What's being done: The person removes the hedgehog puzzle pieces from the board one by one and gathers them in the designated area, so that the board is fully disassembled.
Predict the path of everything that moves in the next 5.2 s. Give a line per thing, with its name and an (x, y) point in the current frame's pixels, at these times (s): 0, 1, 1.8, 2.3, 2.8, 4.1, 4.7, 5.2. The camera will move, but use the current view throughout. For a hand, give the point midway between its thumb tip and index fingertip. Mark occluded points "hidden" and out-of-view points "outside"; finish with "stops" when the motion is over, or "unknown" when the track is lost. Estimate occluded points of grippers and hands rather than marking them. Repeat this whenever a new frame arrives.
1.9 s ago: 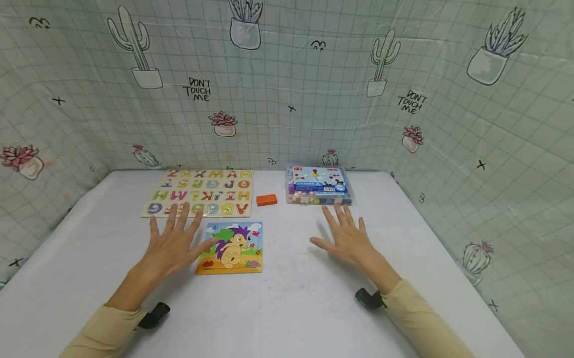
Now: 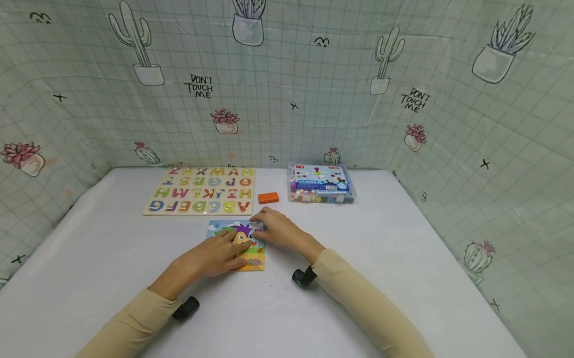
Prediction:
white and blue puzzle piece with pink butterfly: (254, 230) (253, 230) (254, 229) (254, 229) (254, 229) (316, 227) (335, 229) (335, 229)
right hand: (255, 227) (255, 227) (256, 227) (257, 227) (257, 228) (322, 225) (342, 226) (343, 226)

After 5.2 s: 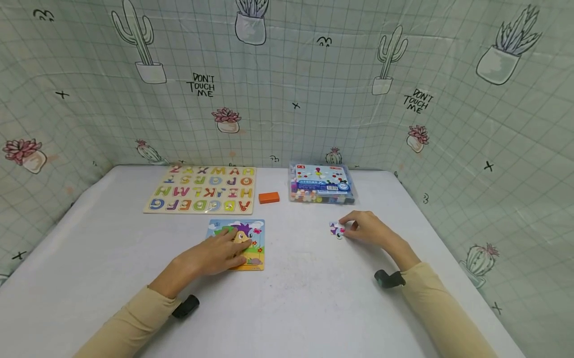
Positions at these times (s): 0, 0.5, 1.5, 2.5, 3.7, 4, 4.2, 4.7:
left hand: (251, 248) (246, 247) (237, 250) stops
right hand: (344, 227) (340, 225) (274, 225) (249, 228) (247, 226) (246, 225) (246, 225) (252, 221)

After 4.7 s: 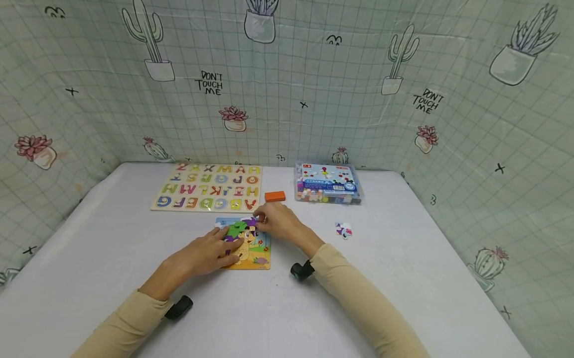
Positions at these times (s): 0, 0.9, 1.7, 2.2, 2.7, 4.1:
green and purple puzzle piece with hedgehog spikes: (244, 227) (300, 228) (320, 228) stops
right hand: (258, 220) (310, 223) (330, 224) (330, 225) (321, 225) (242, 228)

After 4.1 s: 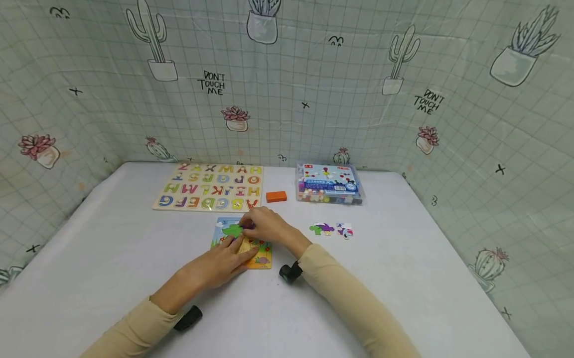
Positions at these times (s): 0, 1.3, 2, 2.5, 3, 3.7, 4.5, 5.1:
blue sky and green leaf corner puzzle piece: (224, 228) (225, 227) (226, 227) (226, 226) (236, 227) (278, 227) (297, 230) (297, 229)
right hand: (244, 228) (236, 225) (233, 225) (234, 225) (244, 224) (283, 225) (302, 227) (303, 227)

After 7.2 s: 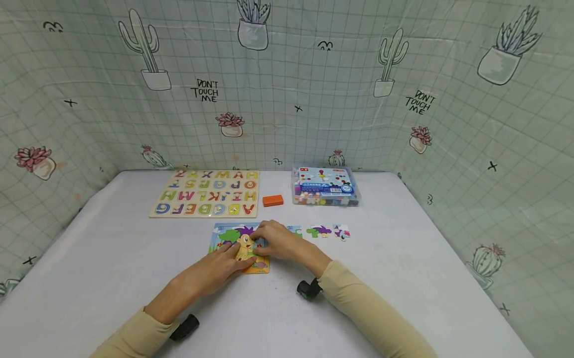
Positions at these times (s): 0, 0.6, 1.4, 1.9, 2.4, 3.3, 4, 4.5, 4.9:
puzzle piece with hedgehog snout and red flowers: (257, 246) (254, 243) (258, 244) (313, 245) (343, 248) stops
left hand: (252, 263) (251, 263) (251, 262) (251, 262) (251, 262) (247, 263) (236, 266) (230, 267) (229, 266)
right hand: (254, 244) (255, 243) (264, 242) (315, 245) (347, 247) (348, 249) (307, 245) (256, 243) (242, 243)

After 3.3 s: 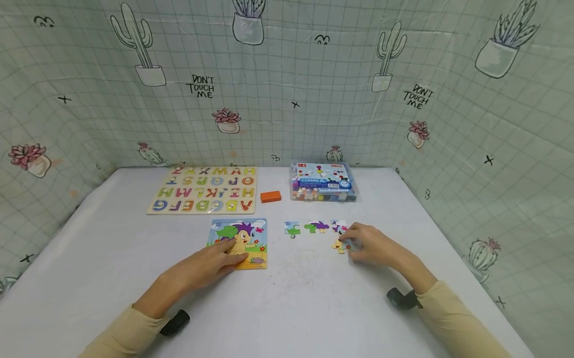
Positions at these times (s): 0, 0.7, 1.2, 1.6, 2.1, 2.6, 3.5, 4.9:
tan hedgehog body puzzle piece: hidden (234, 245) (234, 245) (234, 245) (234, 243) (236, 240) (251, 239) (322, 245)
left hand: (244, 260) (234, 263) (227, 264) stops
right hand: (346, 245) (305, 241) (254, 240) (239, 239) (237, 238) (237, 237) (255, 235) (322, 242)

